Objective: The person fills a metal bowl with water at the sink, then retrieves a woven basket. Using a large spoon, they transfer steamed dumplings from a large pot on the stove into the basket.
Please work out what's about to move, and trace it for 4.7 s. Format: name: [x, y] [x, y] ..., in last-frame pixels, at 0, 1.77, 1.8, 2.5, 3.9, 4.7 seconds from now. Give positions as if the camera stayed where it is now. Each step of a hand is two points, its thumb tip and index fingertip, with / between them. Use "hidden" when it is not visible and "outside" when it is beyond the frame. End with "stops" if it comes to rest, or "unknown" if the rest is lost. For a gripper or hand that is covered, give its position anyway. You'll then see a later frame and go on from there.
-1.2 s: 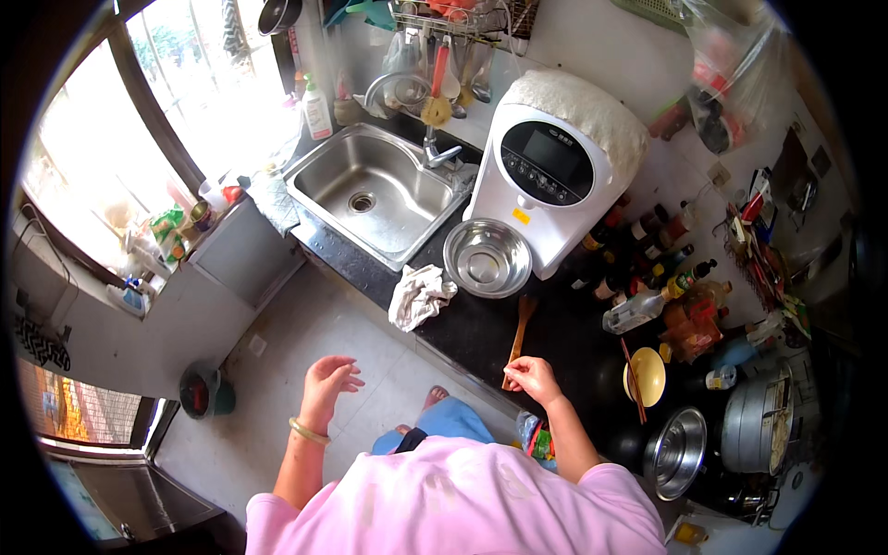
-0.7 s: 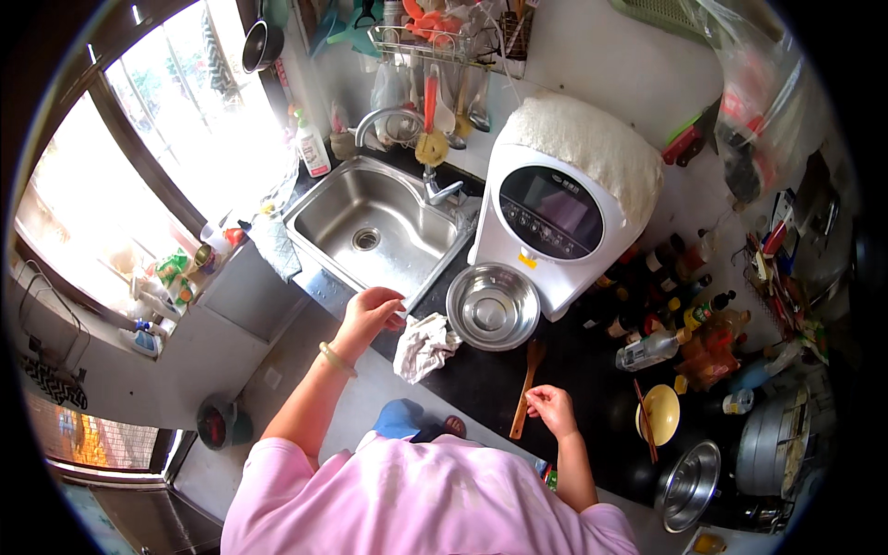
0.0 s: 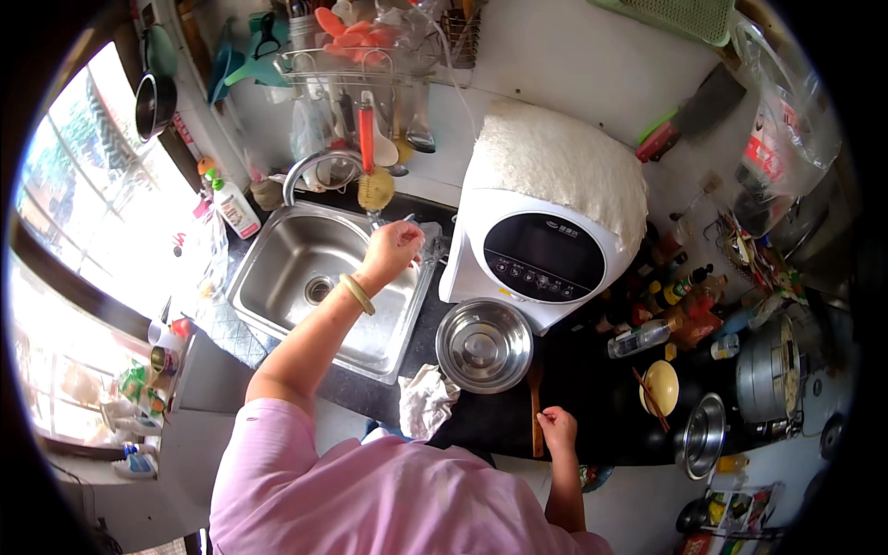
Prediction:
metal spatula: [420, 122] [643, 506] [646, 515] [720, 536] [800, 400] [791, 405]
left hand: [421, 237]/[420, 235] [610, 506]/[633, 507] [615, 516]/[637, 516] [711, 509]/[722, 504] [780, 390]/[782, 383] [785, 384]/[785, 373]
right hand: [540, 414]/[545, 412] [626, 528]/[606, 523] [630, 534]/[612, 528] [711, 541]/[704, 542] [796, 402]/[795, 407] [789, 400]/[787, 403]

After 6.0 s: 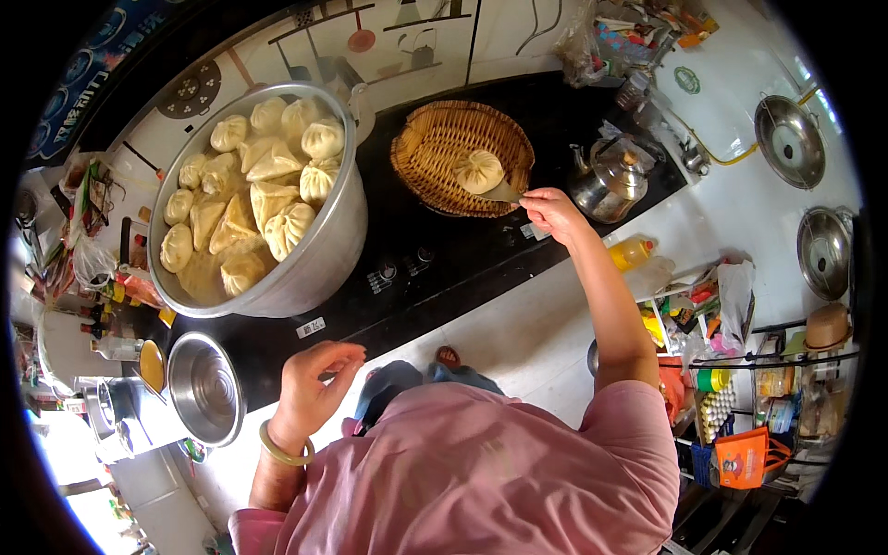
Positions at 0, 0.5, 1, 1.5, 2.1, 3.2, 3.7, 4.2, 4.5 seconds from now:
metal spatula: [511, 196] [494, 178] [498, 167] [406, 147] [300, 198] [264, 217] [268, 228] [265, 238] [268, 241]
round pleated steamed bun: [479, 171] [464, 166] [454, 186] stops
left hand: [354, 364]/[358, 354] [345, 370]/[346, 363] [324, 362]/[324, 353] [216, 390]/[213, 389] [230, 393]/[226, 386] [246, 278]/[248, 256] [223, 265]/[223, 252] [216, 259]/[220, 243] [217, 256]/[223, 244]
right hand: [522, 200]/[518, 206] [506, 191]/[511, 195] [514, 185]/[515, 180] [449, 159]/[439, 154] [335, 192]/[335, 197] [285, 204]/[298, 190] [289, 210]/[301, 212] [285, 221]/[291, 225] [289, 222]/[295, 225]

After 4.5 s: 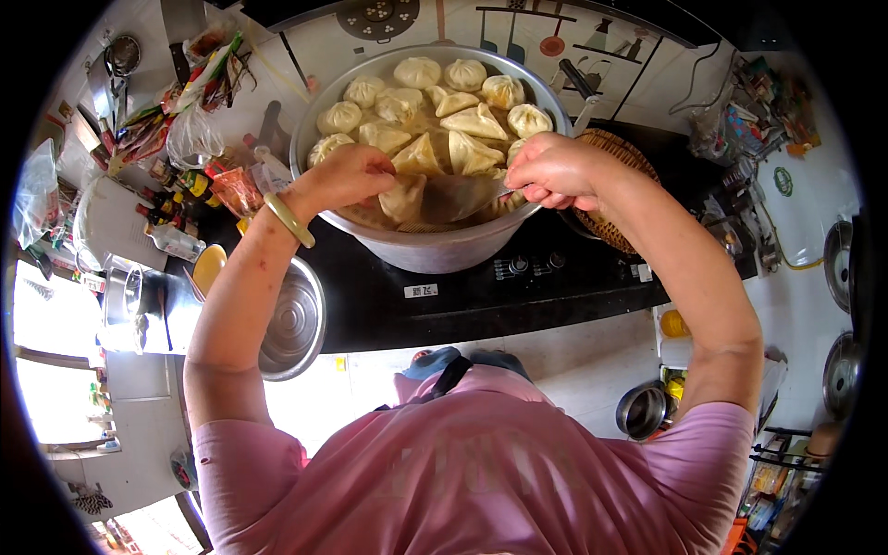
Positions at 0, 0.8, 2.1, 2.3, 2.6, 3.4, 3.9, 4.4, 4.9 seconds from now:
metal spatula: [479, 193] [480, 203] [608, 187] [601, 180] [643, 177] [411, 141] [392, 137] [382, 145] [377, 154]
round steamed bun with brown stains: [402, 198] [414, 198] [593, 173] [581, 178] stops
left hand: [388, 183]/[391, 175] [407, 175]/[403, 163] [415, 289]/[423, 271] [403, 279]/[409, 267] [341, 255]/[341, 245] [345, 166]/[348, 141] [332, 150]/[333, 134] [321, 145]/[322, 129] [330, 147]/[331, 129]
right hand: [511, 185]/[514, 190] [503, 196]/[509, 202] [616, 205]/[616, 201] [616, 208]/[613, 204] [652, 205]/[650, 198] [450, 136]/[459, 147] [419, 123]/[427, 127] [402, 125]/[411, 121] [388, 139]/[389, 143]

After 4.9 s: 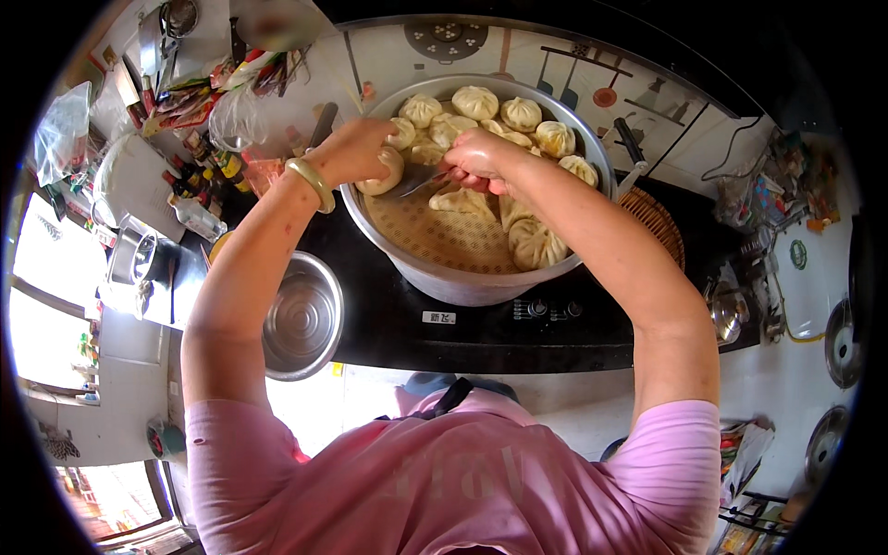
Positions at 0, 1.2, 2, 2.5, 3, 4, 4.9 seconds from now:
metal spatula: [427, 179] [545, 207] [661, 277] [650, 238] [668, 238] [568, 180] [416, 109]
round pleated steamed bun: [379, 171] [517, 168] [666, 249] [655, 227] [653, 219] stops
left hand: [380, 162]/[384, 143] [501, 174]/[519, 137] [512, 300]/[522, 292] [466, 327]/[474, 320] [434, 317]/[439, 313] [311, 336]/[308, 335] [358, 148]/[358, 134]
right hand: [440, 166]/[442, 171] [580, 227]/[570, 226] [666, 287]/[663, 288] [652, 251]/[650, 251] [674, 253]/[674, 256] [613, 208]/[603, 205] [455, 121]/[457, 122]

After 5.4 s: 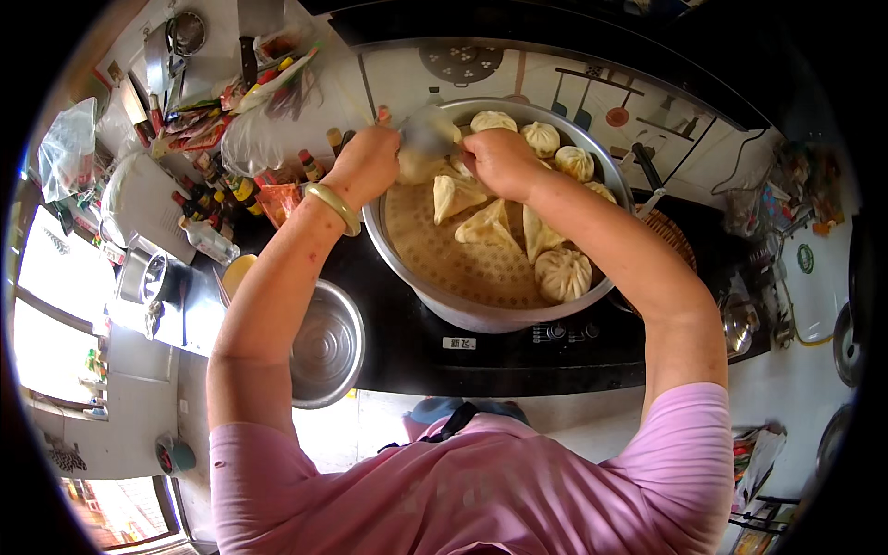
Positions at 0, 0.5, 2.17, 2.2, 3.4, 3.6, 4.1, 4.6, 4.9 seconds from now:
metal spatula: [441, 137] [447, 136] [691, 293] [688, 295] [625, 226] [615, 240] [615, 251] stops
round pleated steamed bun: [415, 164] [407, 170] [674, 263] [672, 265] hidden hidden hidden hidden hidden
left hand: [394, 161]/[392, 150] [396, 177]/[394, 164] [544, 251]/[550, 233] [539, 255]/[545, 237] [454, 262]/[455, 249] [459, 270]/[459, 254] [542, 277]/[550, 254] [564, 287]/[576, 268] [562, 286]/[574, 265]
right hand: [468, 160]/[469, 162] [479, 156]/[484, 160] [705, 305]/[699, 306] [701, 305]/[695, 307] [672, 255]/[668, 245] [656, 262]/[656, 257] [650, 271]/[652, 269] [654, 261]/[654, 260] [652, 257]/[656, 255]

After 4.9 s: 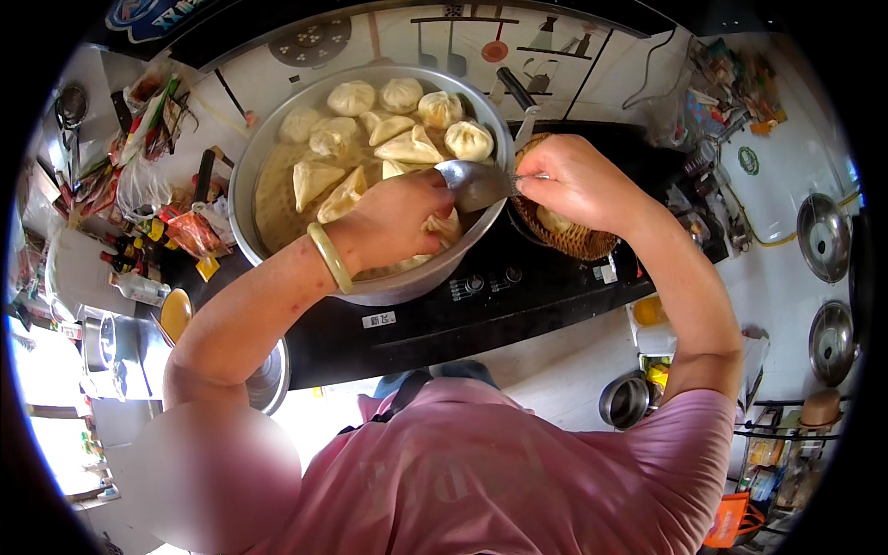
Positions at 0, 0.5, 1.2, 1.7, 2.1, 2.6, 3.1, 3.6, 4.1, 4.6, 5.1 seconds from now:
metal spatula: [487, 185] [475, 181] [477, 193] [474, 200] [469, 203] [478, 206] [514, 219] [623, 241] [604, 229] [597, 215] [593, 222]
large round pleated steamed bun: [437, 226] [424, 224] [413, 223] [405, 215] [395, 206] [418, 212] [441, 213] [593, 213] [591, 204] [599, 196] [599, 197]
left hand: [434, 241]/[442, 214] [412, 241]/[419, 215] [396, 227]/[403, 206] [384, 215]/[392, 193] [372, 208]/[381, 186] [407, 208]/[411, 188] [443, 211]/[463, 170] [546, 260]/[557, 217] [446, 334]/[447, 318] [446, 337]/[445, 323] [329, 340]/[329, 329]
right hand: [526, 184]/[535, 180] [517, 174]/[532, 184] [512, 178]/[519, 187] [509, 178]/[515, 187] [507, 175]/[513, 187] [505, 191]/[511, 202] [552, 219]/[548, 232] [650, 249]/[645, 254] [618, 236]/[615, 241] [620, 232]/[615, 230] [630, 249]/[622, 254]

